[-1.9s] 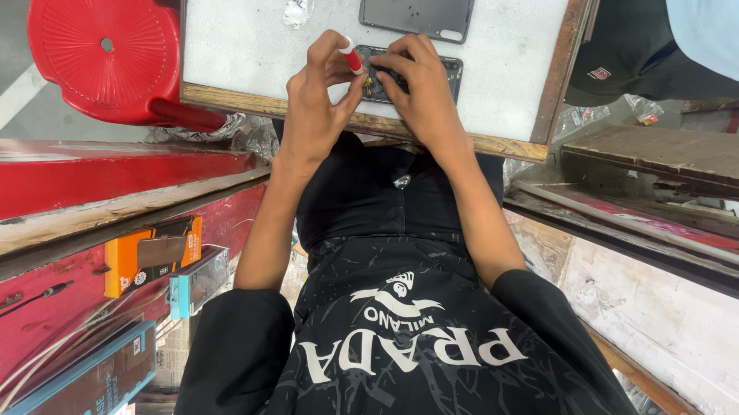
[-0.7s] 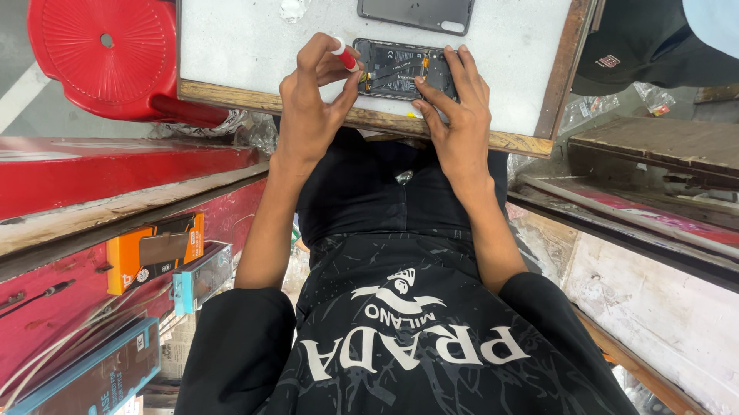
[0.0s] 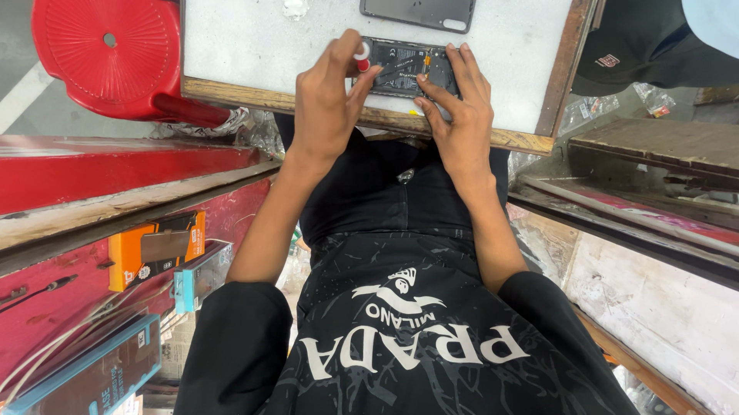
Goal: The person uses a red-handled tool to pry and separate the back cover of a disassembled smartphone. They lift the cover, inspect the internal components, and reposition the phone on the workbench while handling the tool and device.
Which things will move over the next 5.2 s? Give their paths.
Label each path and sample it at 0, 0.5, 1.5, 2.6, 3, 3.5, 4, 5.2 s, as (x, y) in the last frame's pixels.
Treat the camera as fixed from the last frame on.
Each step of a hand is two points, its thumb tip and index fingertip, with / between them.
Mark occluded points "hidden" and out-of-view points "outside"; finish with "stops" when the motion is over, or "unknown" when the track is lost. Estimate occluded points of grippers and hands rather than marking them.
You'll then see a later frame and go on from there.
red-handled screwdriver: (363, 63) (358, 61) (364, 59) (350, 53) (353, 53) (342, 46) (329, 56) (347, 70)
left hand: (377, 67)/(358, 32) (369, 71)/(350, 36) (377, 65)/(356, 24) (363, 60)/(338, 35) (368, 60)/(338, 21) (358, 60)/(321, 19) (342, 68)/(307, 31) (355, 79)/(331, 43)
right hand: (417, 103)/(420, 81) (415, 102)/(419, 80) (419, 104)/(421, 81) (406, 99)/(413, 82) (374, 84)/(373, 66) (363, 77)/(368, 69) (424, 20)/(417, 10) (378, 94)/(384, 68)

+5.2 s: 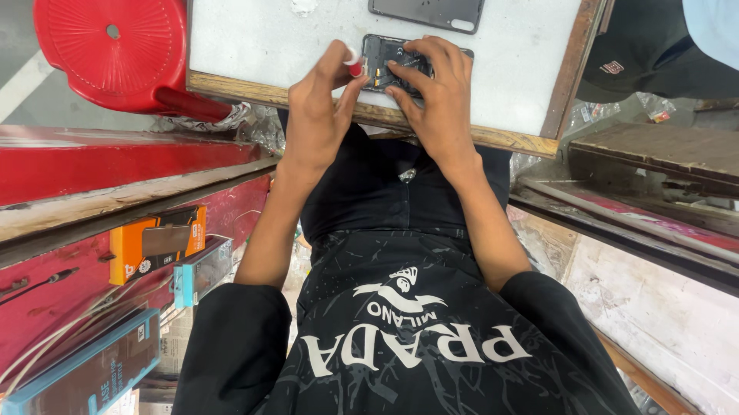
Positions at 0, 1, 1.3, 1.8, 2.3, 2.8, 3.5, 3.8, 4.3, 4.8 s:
red-handled screwdriver: (356, 69) (349, 72) (340, 63) (356, 60) (353, 61) (350, 53) (356, 58) (353, 59) (344, 57) (323, 27)
left hand: (363, 79)/(341, 42) (371, 69)/(331, 39) (331, 67)/(318, 25) (363, 70)/(345, 38) (373, 71)/(340, 35) (369, 67)/(331, 25) (368, 69)/(342, 27) (367, 69)/(337, 25) (361, 65)/(324, 32) (341, 48)/outside
right hand: (385, 94)/(392, 67) (387, 93)/(395, 67) (388, 93)/(395, 66) (389, 92)/(394, 66) (379, 92)/(376, 75) (373, 91)/(376, 74) (371, 91)/(370, 71) (371, 92)/(371, 72) (366, 91)/(371, 69) (426, 12)/(428, 5)

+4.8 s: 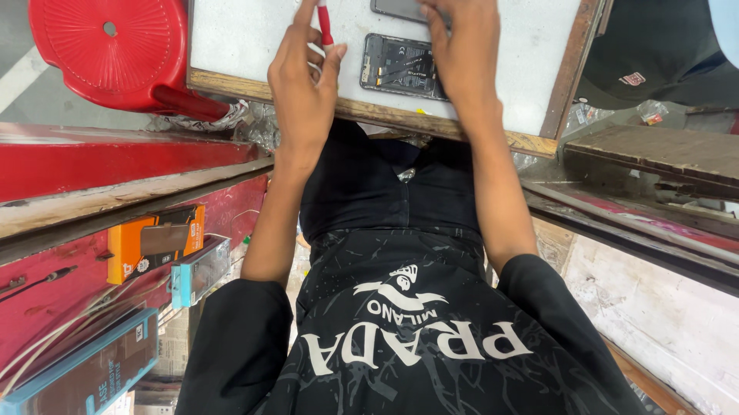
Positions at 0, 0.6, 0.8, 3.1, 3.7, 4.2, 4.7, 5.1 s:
opened smartphone: (412, 68) (418, 67) (417, 69) (458, 42) (437, 4) (433, 4) (428, 4) (472, 44)
left hand: (343, 46)/outside (376, 69)/(368, 59) (378, 71)/(370, 57) unknown
right hand: (428, 12)/(430, 5) (467, 71)/(476, 45) (442, 103)/(472, 47) (471, 21)/(456, 5) (441, 37)/outside unknown

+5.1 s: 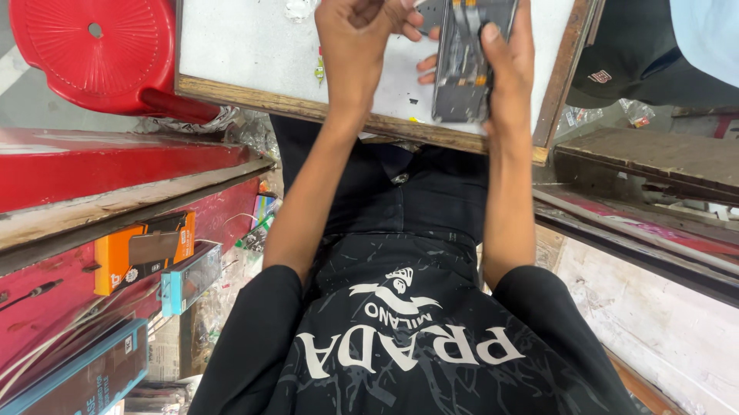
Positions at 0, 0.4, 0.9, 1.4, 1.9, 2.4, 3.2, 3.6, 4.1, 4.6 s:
opened smartphone: (471, 52) (466, 119) (473, 132) (480, 124) (464, 124) (477, 113) (462, 125) (472, 110) (466, 124) (473, 119)
thin metal pry blade: hidden (442, 62) (452, 84) (453, 77) (453, 70) (465, 61) (452, 73) (452, 73) (452, 73) (446, 61)
left hand: outside (430, 77)/(427, 62) (445, 103)/(441, 86) (456, 106)/(453, 93) (446, 69)/(447, 52) (452, 80)/(453, 65) (452, 70)/(451, 61) (456, 92)/(457, 76) (448, 76)/(450, 66) (442, 73)/(439, 50)
right hand: (489, 28)/outside (489, 99)/(506, 60) (489, 121)/(519, 82) (491, 123)/(513, 92) (490, 102)/(484, 71) (493, 107)/(517, 75) (483, 113)/(491, 78) (478, 112)/(496, 89) (486, 110)/(503, 75) (491, 96)/(496, 68)

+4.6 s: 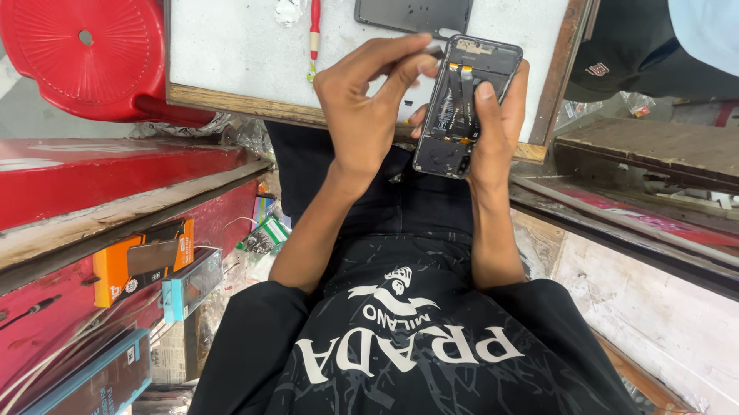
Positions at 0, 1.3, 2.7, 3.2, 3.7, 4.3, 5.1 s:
opened smartphone: (465, 108) (527, 118) (540, 84) (502, 64) (497, 49) (496, 39) (512, 43)
thin metal pry blade: (435, 48) (430, 84) hidden (413, 85) (413, 78) (413, 71) (424, 80)
left hand: (432, 62)/(427, 37) (417, 89)/(427, 62) (417, 109)/(434, 84) (407, 85)/(412, 68) (397, 77)/(411, 52) (413, 72)/(416, 54) (416, 92)/(416, 73)
right hand: (483, 84)/(488, 55) (496, 130)/(530, 87) (509, 109)/(546, 52) (482, 87)/(488, 53) (469, 77)/(497, 38) (479, 65)/(498, 25) (532, 56)/(515, 18)

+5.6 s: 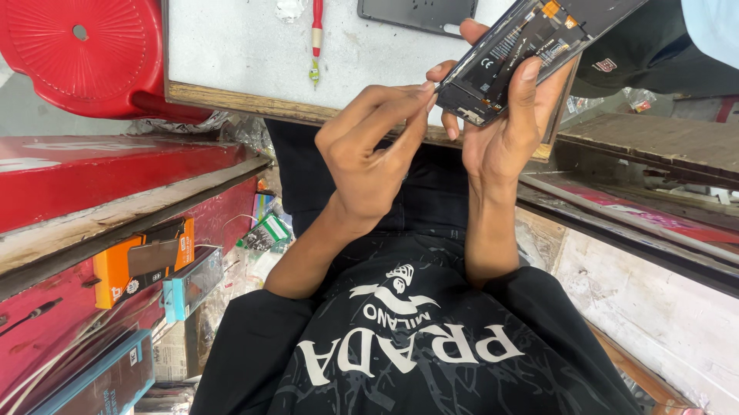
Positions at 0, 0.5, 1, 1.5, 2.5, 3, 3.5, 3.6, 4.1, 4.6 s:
opened smartphone: (531, 41) (540, 45) (555, 47) (532, 44) (533, 32) (552, 38) (509, 28) (500, 26) (495, 24) (487, 38)
thin metal pry blade: (436, 88) (442, 91) (443, 88) (443, 86) (417, 70) hidden hidden hidden hidden hidden
left hand: (427, 103)/(424, 88) (430, 107)/(431, 93) (433, 106)/(441, 86) (435, 96)/(436, 83) (420, 74)/(416, 59) (461, 88)/(440, 50) (436, 48)/(437, 25) (434, 44)/(433, 30) (410, 51)/(400, 28) (381, 56)/(370, 50)
right hand: (541, 69)/(552, 20) (546, 75)/(555, 27) (549, 83)/(566, 36) (546, 71)/(558, 25) (467, 83)/(506, 26) (509, 79)/(537, 17) (503, 59)/(511, 18) (501, 59)/(508, 17) (499, 47)/(504, 2) (533, 41)/(491, 10)

